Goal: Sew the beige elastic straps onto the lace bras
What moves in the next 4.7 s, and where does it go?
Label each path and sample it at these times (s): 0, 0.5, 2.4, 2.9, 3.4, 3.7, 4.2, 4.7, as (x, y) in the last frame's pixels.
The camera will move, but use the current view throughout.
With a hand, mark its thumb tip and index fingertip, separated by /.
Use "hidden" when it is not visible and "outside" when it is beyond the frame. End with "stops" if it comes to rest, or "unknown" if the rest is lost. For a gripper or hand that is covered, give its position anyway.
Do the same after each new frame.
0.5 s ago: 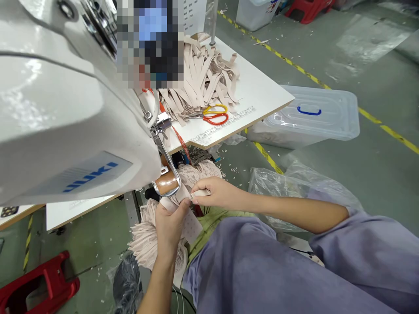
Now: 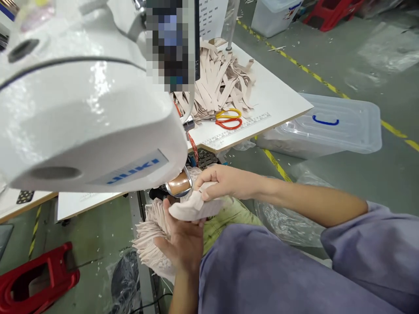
beige lace bra: (195, 204) (173, 194) (201, 190) (198, 187) (196, 184) (189, 183) (211, 185) (199, 207)
left hand: (200, 230)/(207, 195) (224, 208)/(221, 190) (225, 196)/(216, 178) (226, 196)/(218, 178) (226, 196)/(218, 178) (227, 196)/(206, 177) (264, 230)/(262, 207) (231, 199)/(235, 211)
right hand: (241, 199)/(236, 200) (226, 183)/(234, 182) unknown

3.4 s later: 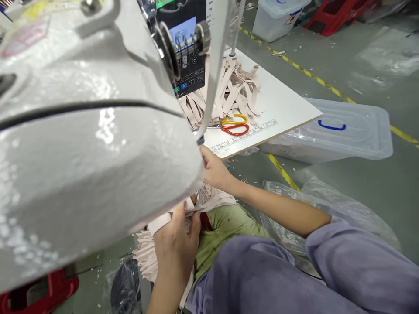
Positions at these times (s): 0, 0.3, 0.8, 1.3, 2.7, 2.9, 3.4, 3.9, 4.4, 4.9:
red and yellow scissors: (230, 125) (230, 125) (230, 125) (230, 125) (243, 229) (226, 247) (229, 247) (210, 248) (229, 170) (228, 135)
beige lace bra: (200, 199) (193, 198) (216, 200) (202, 222) (197, 229) (196, 234) (196, 237) (192, 237) (190, 234) (204, 215)
left hand: (232, 211)/(223, 191) (232, 212)/(211, 192) (275, 253)/(273, 228) (237, 214)/(241, 227) (227, 216)/(231, 222) (230, 215)/(235, 222) (226, 218)/(227, 230) (226, 216)/(230, 226) (221, 216)/(224, 230) (230, 228)/(229, 221)
right hand: (227, 163)/(225, 152) (235, 170)/(231, 165) (262, 202)/(262, 207) (245, 213)/(239, 207) (292, 211)/(282, 198) (279, 233)/(267, 216) (279, 231)/(268, 217) (262, 230)/(252, 218) (276, 165)/(270, 155) (253, 192)/(255, 195)

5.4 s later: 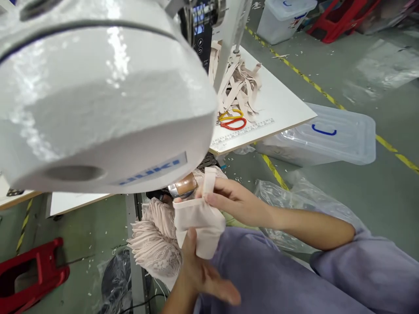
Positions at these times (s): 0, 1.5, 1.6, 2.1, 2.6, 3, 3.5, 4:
beige lace bra: (199, 220) (203, 190) (202, 190) (195, 185) (197, 176) (192, 179) (193, 178) (191, 187)

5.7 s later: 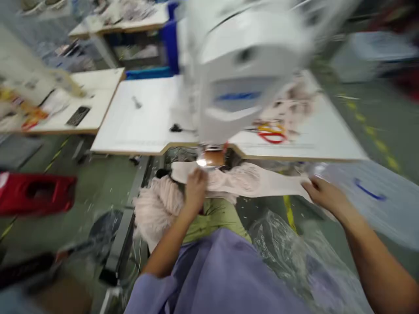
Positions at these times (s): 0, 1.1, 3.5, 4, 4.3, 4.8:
beige lace bra: (241, 180) (254, 194) stops
stack of beige lace bras: (159, 209) (181, 304) (152, 210) (142, 207) (146, 202) (148, 212)
left hand: (241, 187)/(246, 175) (194, 295)/(193, 292) unknown
right hand: (337, 176)/(342, 181) (185, 250)/(182, 238) (175, 238)/(173, 236) (172, 232)/(170, 227) (176, 227)/(172, 221) (186, 209)/(185, 202)

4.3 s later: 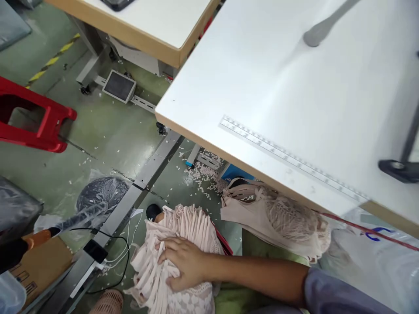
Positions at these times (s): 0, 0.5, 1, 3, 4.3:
beige lace bra: hidden (189, 303) outside hidden hidden
stack of beige lace bras: (178, 259) outside outside hidden hidden
right hand: (211, 283)/(201, 257) (263, 303)/(253, 271) outside unknown

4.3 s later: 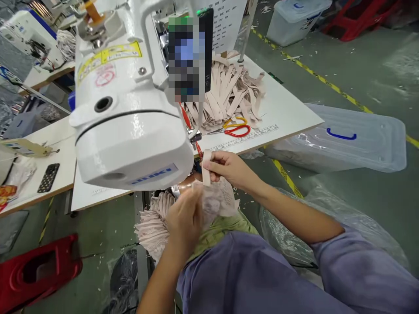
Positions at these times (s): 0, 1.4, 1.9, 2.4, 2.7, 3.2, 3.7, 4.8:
beige lace bra: (213, 199) (207, 209) (209, 211) (207, 204) (204, 196) (200, 198) (201, 197) (203, 202)
left hand: (239, 197)/(243, 187) (229, 194)/(234, 185) (227, 190)/(230, 183) (227, 191)/(231, 183) (223, 193)/(227, 186) (217, 196)/(221, 189) (218, 195)/(218, 188) (216, 192)/(218, 182)
right hand: (243, 164)/(243, 169) (220, 163)/(218, 160) (222, 162)/(225, 163) (223, 162)/(226, 162) (222, 162)/(222, 161) (221, 163)/(221, 161) (223, 162)/(223, 161) (225, 159)/(226, 159)

